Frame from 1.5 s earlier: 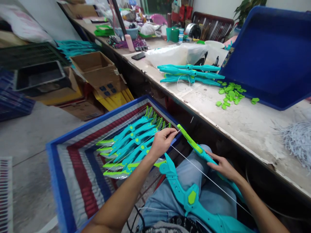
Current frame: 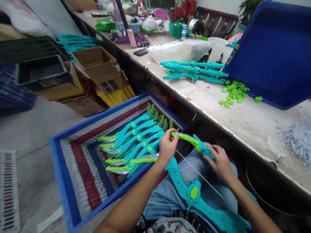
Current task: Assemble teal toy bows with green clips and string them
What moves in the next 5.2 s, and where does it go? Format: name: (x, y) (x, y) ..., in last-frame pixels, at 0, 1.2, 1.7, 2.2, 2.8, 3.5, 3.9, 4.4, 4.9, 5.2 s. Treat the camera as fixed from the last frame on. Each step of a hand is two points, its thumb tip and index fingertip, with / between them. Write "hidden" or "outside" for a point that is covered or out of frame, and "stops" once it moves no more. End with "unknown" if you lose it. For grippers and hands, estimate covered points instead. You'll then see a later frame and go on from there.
teal toy bow with green tips: (226, 173) (229, 169) (228, 166) (232, 169) (233, 170) (234, 171) stops
teal toy bow with green tips: (194, 193) (194, 193) (194, 193) (194, 193) (194, 193) (194, 193) (194, 193) (204, 199) (212, 213) (213, 213)
white bowstring: (204, 179) (213, 172) hidden hidden (219, 179) hidden hidden (199, 166) stops
white bowstring: (160, 203) (160, 203) (160, 203) (160, 203) (160, 203) (160, 203) (159, 204) (178, 216) (183, 208) (183, 208)
left hand: (178, 133)/(178, 132) (184, 123)/(185, 126) (184, 123)/(182, 124) (184, 124)/(181, 126) (187, 129)/(185, 130) (162, 153)/(164, 151) (152, 201)/(147, 209) (167, 181)/(169, 177) (158, 140)/(158, 142) (158, 140)/(159, 142)
right hand: (205, 154)/(203, 144) (182, 131)/(181, 134) (185, 125)/(182, 125) (183, 126)/(180, 122) (188, 129)/(185, 131) (184, 134)/(184, 134) (174, 144)/(173, 140) (161, 160)/(157, 150) (167, 163)/(166, 157) (167, 163)/(165, 156)

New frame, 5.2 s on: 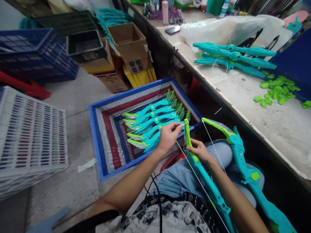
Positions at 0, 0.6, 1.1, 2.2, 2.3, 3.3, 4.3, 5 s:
teal toy bow with green tips: (254, 177) (254, 177) (254, 177) (254, 177) (254, 177) (254, 177) (249, 173) (223, 170)
teal toy bow with green tips: (223, 206) (218, 209) (217, 207) (221, 206) (222, 207) (218, 210) (218, 202) (214, 173)
white bowstring: (219, 157) (219, 157) (219, 157) (219, 157) (219, 157) hidden (263, 168) (245, 160)
white bowstring: (205, 192) (201, 188) hidden (230, 206) (229, 208) (214, 203) hidden (246, 166)
left hand: (184, 125)/(183, 127) (186, 124)/(183, 122) (184, 127)/(182, 125) (196, 125)/(190, 126) (195, 123)/(190, 123) (190, 129)/(192, 130) (213, 185)/(219, 181) (208, 156)/(210, 152)
right hand: (186, 149)/(183, 142) (186, 139)/(184, 131) (191, 118)/(192, 121) (194, 123)/(188, 121) (192, 122)/(187, 115) (193, 128)/(189, 131) (249, 176)/(243, 166) (273, 171)/(268, 165)

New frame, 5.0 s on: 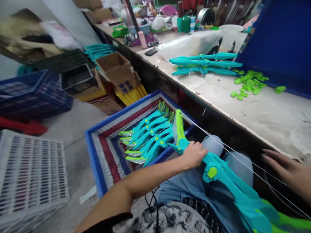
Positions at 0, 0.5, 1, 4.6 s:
teal toy bow with green tips: (216, 167) (155, 130) (161, 133) hidden
teal toy bow with green tips: (212, 172) (146, 136) (153, 139) hidden
left hand: (201, 157)/(203, 152) (141, 139)/(139, 136) (149, 141)/(146, 140) unknown
right hand: (262, 158)/(259, 153) (221, 116)/(221, 111) (219, 117)/(217, 108) outside

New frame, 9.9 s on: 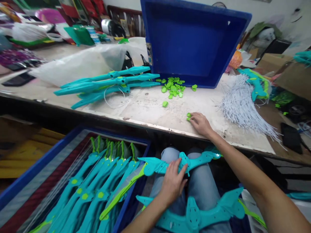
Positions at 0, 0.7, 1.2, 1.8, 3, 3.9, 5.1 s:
teal toy bow with green tips: (184, 162) (189, 164) (190, 167) (189, 164) (195, 173) stops
small green clip: (188, 119) (206, 128) (191, 166) (189, 164) hidden hidden hidden
small green clip: (189, 115) (192, 115) (192, 115) (192, 115) (198, 130) (197, 176) hidden
left hand: (182, 178)/(187, 165) (185, 158)/(185, 152) (194, 156)/(192, 161) (192, 160)/(190, 157) (198, 169)/(194, 169) (199, 170)/(194, 171) (197, 181)/(195, 172)
right hand: (190, 119)/(188, 120) (204, 130)/(201, 128) (192, 171)/(189, 168) (188, 170)/(187, 155) (199, 133)/(195, 130) (197, 181)/(194, 177) (193, 184)/(194, 166)

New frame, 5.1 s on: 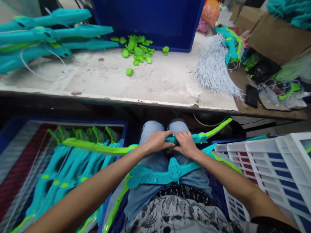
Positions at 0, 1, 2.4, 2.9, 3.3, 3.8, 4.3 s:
teal toy bow with green tips: (173, 139) (166, 133) stops
teal toy bow with green tips: (174, 170) (173, 167) (176, 166) (174, 163) (174, 162) (178, 164) (171, 164)
small green clip: (130, 72) (140, 75) (176, 165) (176, 167) (175, 166) hidden hidden
left hand: (173, 144)/(172, 137) (173, 179)/(170, 156) (178, 157)/(175, 159) (179, 164)/(173, 158) (178, 164)/(173, 158) (174, 170)/(180, 161) (174, 179)/(179, 161)
right hand: (171, 147)/(171, 133) (141, 77)/(138, 73) (178, 169)/(172, 165) (175, 166)/(174, 151) (173, 169)/(172, 148) (174, 118)/(170, 115) (154, 85)/(154, 85)

